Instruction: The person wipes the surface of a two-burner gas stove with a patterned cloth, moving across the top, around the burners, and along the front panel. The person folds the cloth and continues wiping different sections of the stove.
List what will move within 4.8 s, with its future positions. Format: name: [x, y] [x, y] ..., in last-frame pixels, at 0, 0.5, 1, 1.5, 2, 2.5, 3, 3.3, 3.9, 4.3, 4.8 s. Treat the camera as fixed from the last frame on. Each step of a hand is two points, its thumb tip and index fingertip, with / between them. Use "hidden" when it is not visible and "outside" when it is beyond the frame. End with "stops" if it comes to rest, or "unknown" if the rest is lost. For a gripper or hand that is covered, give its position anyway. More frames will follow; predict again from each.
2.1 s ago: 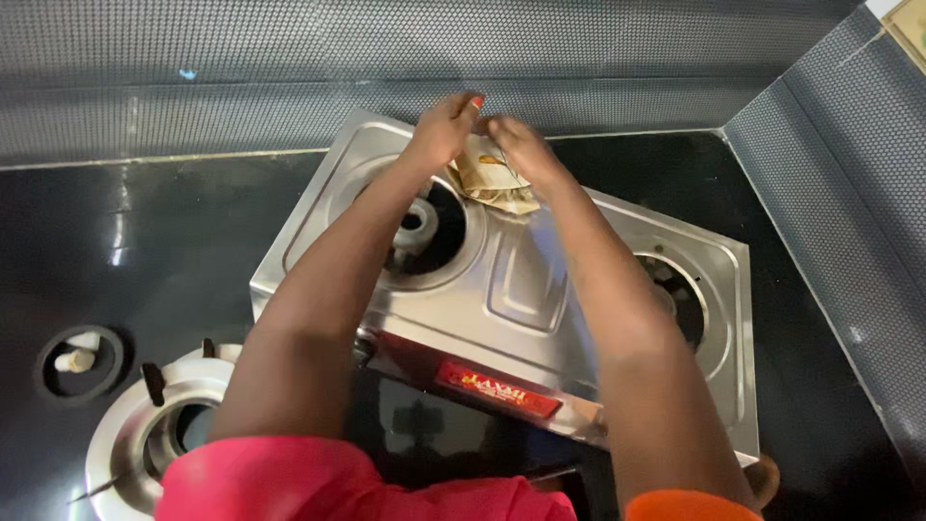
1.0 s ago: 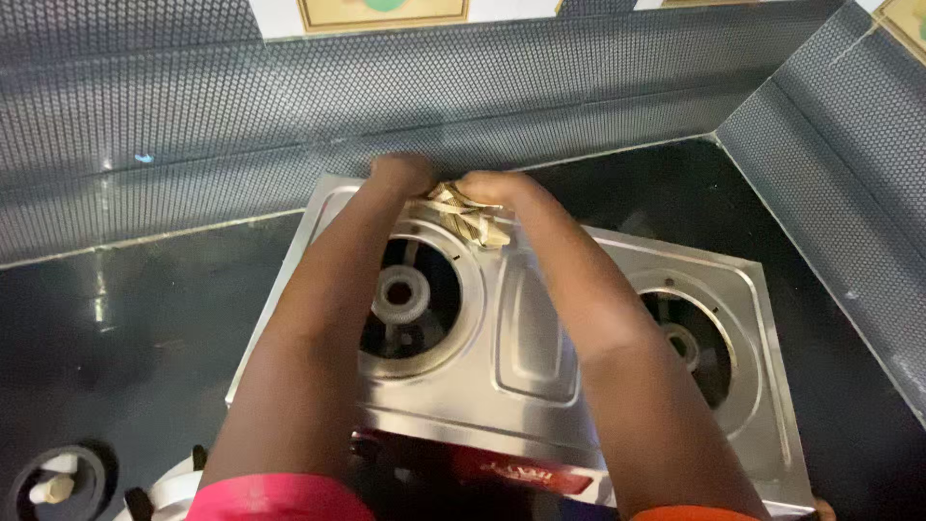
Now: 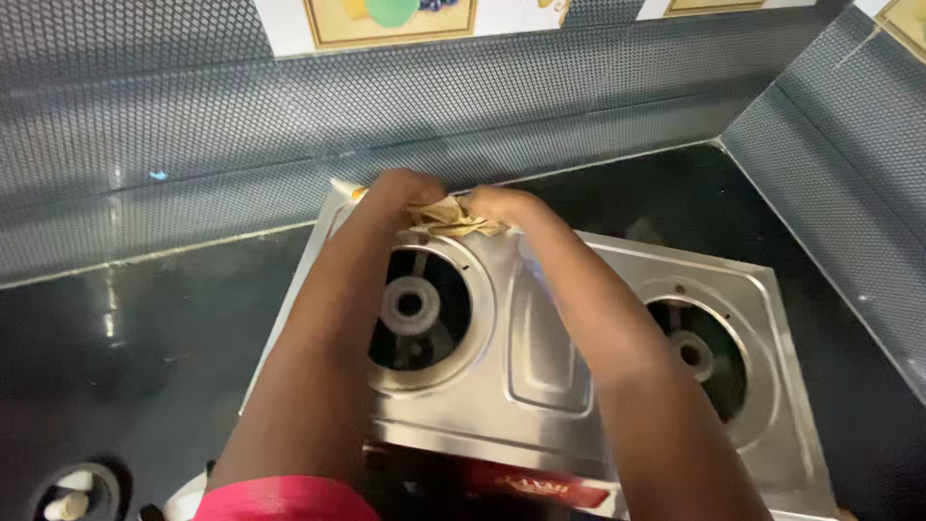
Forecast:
yellow and cream patterned cloth: [446, 216] [396, 213] [472, 219] [415, 208] [420, 207] [432, 211] [362, 206] [340, 202] [311, 207] [302, 165] [294, 244]
left hand: [437, 209]/[427, 206] [383, 201]/[371, 202] [462, 209]/[451, 210] [402, 195]/[391, 198] [413, 199]/[403, 204] [425, 199]/[414, 205] [354, 196]/[346, 201] [326, 178]/[330, 207] [287, 218]/[281, 225] [284, 172]/[279, 163] [249, 218]/[279, 234]
right hand: [456, 204]/[463, 217] [413, 195]/[424, 214] [490, 207]/[495, 222] [425, 197]/[440, 203] [433, 197]/[449, 207] [446, 203]/[458, 207] [369, 190]/[391, 212] [336, 188]/[348, 198] [312, 212]/[297, 177] [328, 163]/[297, 130] [274, 229]/[280, 236]

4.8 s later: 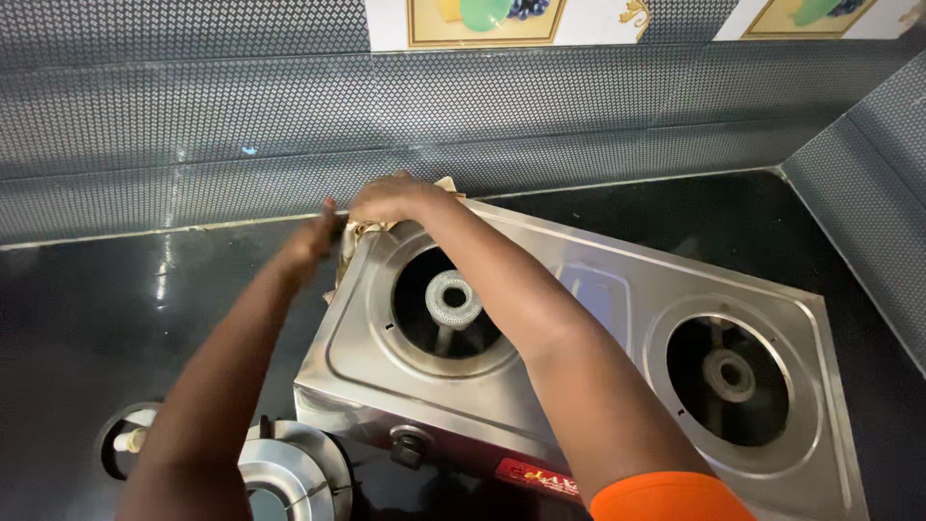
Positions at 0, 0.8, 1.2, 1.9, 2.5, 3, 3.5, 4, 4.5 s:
yellow and cream patterned cloth: [368, 229] [373, 235] [359, 287] [347, 308] [347, 303] [313, 361] [370, 394] [359, 373] [344, 360]
left hand: [330, 201]/[351, 219] [351, 255]/[375, 265] [310, 314]/[329, 313] [311, 333]/[334, 340] [335, 315]/[354, 321] [263, 383]/[296, 377] [402, 443]/[377, 412] [399, 417]/[362, 396] [388, 399]/[352, 382]
right hand: [353, 214]/[356, 220] [355, 223]/[366, 222] [345, 292]/[360, 292] [338, 306]/[347, 303] [331, 292]/[348, 288] [312, 361]/[289, 363] [418, 415]/[393, 419] [397, 416]/[366, 407] [373, 400]/[345, 388]

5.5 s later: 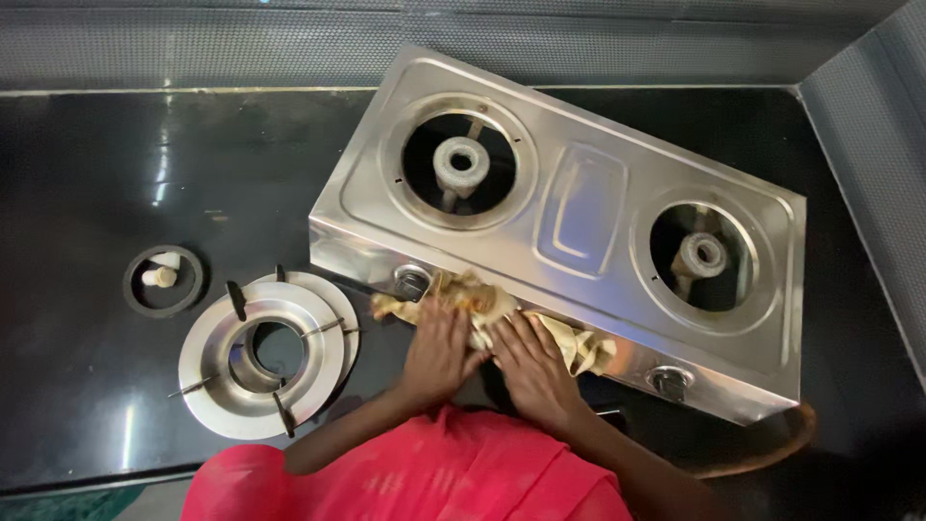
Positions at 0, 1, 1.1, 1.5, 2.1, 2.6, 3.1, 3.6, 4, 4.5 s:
yellow and cream patterned cloth: [485, 310] [499, 258] [499, 234] [513, 263] [504, 158] [435, 160] [431, 164] stops
left hand: [486, 354]/[462, 307] [518, 271]/[505, 220] [520, 239]/[510, 190] [525, 282]/[531, 233] [522, 112]/[509, 119] [451, 153]/[450, 129] [447, 176]/[436, 132] [446, 189]/[445, 137] [449, 186]/[451, 130] [446, 200]/[454, 133]
right hand: [500, 360]/[491, 324] [525, 273]/[531, 230] [527, 239]/[534, 197] [543, 281]/[550, 234] [533, 123]/[534, 93] [447, 174]/[454, 115] [469, 181]/[457, 142] [468, 182]/[463, 134] [467, 184]/[461, 133] [463, 193]/[465, 132]

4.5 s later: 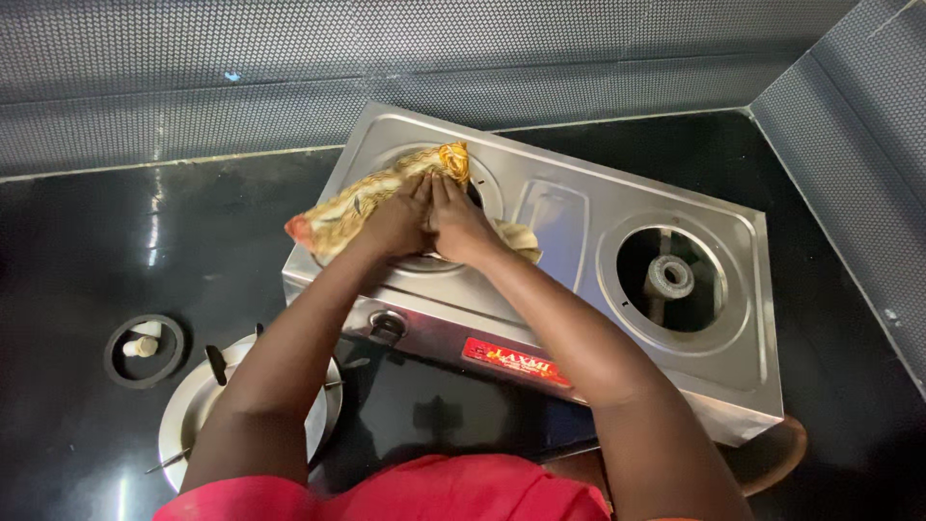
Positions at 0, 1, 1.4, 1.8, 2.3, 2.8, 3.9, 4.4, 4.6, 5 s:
yellow and cream patterned cloth: [408, 205] [414, 204] [414, 204] [410, 208] [410, 204] [411, 199] [430, 186] [440, 193] [435, 191] [447, 200]
left hand: [428, 237]/[430, 173] [405, 188]/[405, 153] [388, 160]/[412, 160] [389, 158]/[416, 160] [392, 159]/[418, 161] [389, 183]/[383, 163] [423, 230]/[424, 177] [419, 221]/[413, 188] [424, 220]/[417, 167] [416, 216]/[410, 197]
right hand: [443, 230]/[439, 172] [437, 228]/[432, 202] [449, 209]/[444, 204] [452, 217]/[431, 207] [434, 213]/[425, 196] [451, 206]/[423, 177] [435, 236]/[429, 179] [446, 225]/[443, 190] [442, 226]/[432, 174] [449, 223]/[451, 196]

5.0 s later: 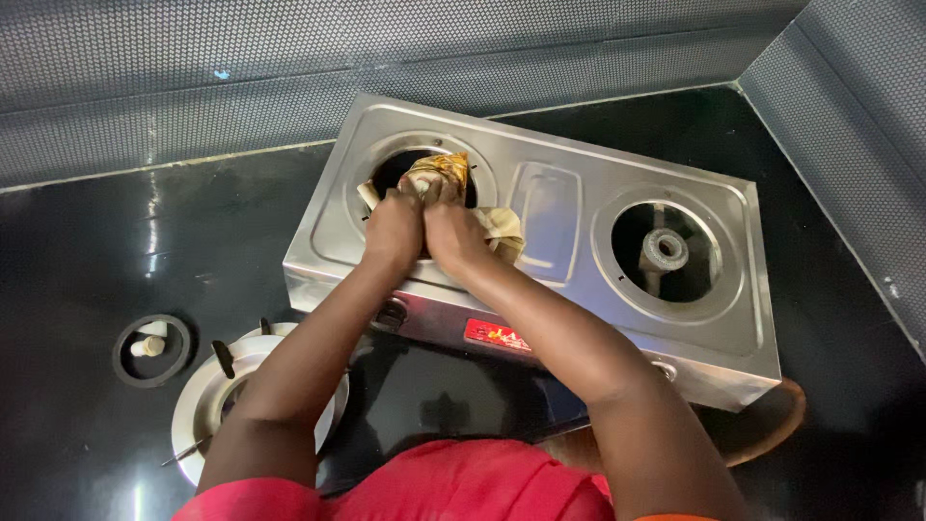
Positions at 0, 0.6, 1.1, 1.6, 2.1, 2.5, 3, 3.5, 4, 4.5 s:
yellow and cream patterned cloth: [438, 194] [477, 228] [473, 267] [515, 208] [514, 231] [521, 234] [507, 251] [546, 184] [533, 171] [530, 214]
left hand: [408, 211]/[401, 193] [475, 249]/[474, 192] [503, 302]/[491, 249] [537, 232]/[535, 187] [538, 265]/[541, 218] [534, 264]/[536, 216] [509, 263]/[496, 214] [556, 194]/[547, 154] [530, 150]/[495, 117] [533, 217]/[520, 178]
right hand: [441, 216]/[442, 189] [524, 246]/[517, 179] [514, 302]/[508, 254] [544, 230]/[550, 194] [546, 266]/[553, 223] [544, 262]/[555, 221] [527, 250]/[533, 208] [556, 191]/[582, 161] [543, 165]/[561, 131] [541, 223]/[543, 184]

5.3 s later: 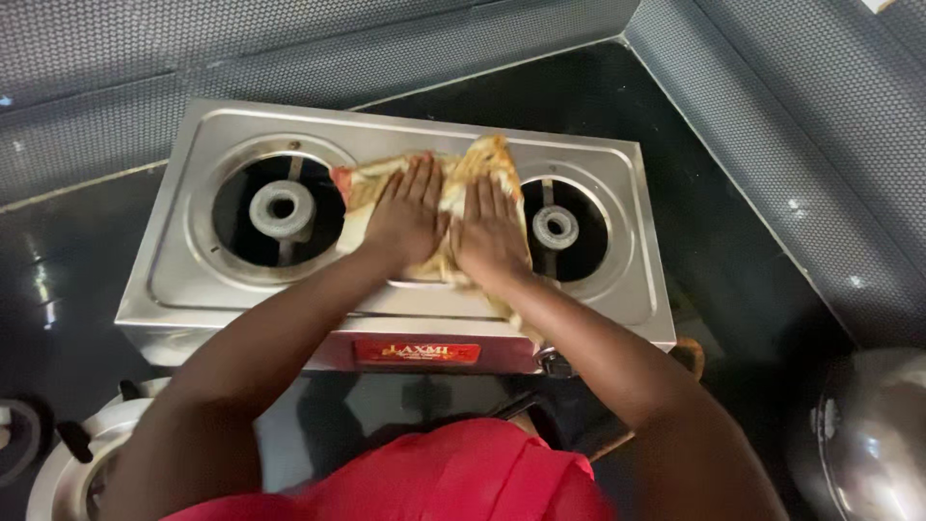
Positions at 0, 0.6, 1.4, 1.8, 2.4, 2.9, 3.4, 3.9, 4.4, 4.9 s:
yellow and cream patterned cloth: [446, 214] [448, 170] [427, 179] [420, 207] [430, 183] [423, 298] [426, 290] [434, 254] [427, 303] [479, 296]
left hand: [446, 215]/[434, 164] [456, 169]/[440, 122] [429, 194]/[418, 164] [422, 246]/[403, 201] [423, 224]/[406, 174] [406, 339]/[403, 289] [423, 303]/[406, 259] [439, 259]/[427, 209] [438, 328]/[433, 288] [493, 333]/[496, 286]
right hand: [453, 216]/[475, 178] [462, 178]/[475, 142] [439, 194]/[439, 155] [435, 209]/[437, 172] [436, 185]/[458, 148] [439, 318]/[437, 274] [454, 298]/[447, 252] [445, 257]/[444, 213] [449, 330]/[448, 296] [505, 332]/[516, 295]

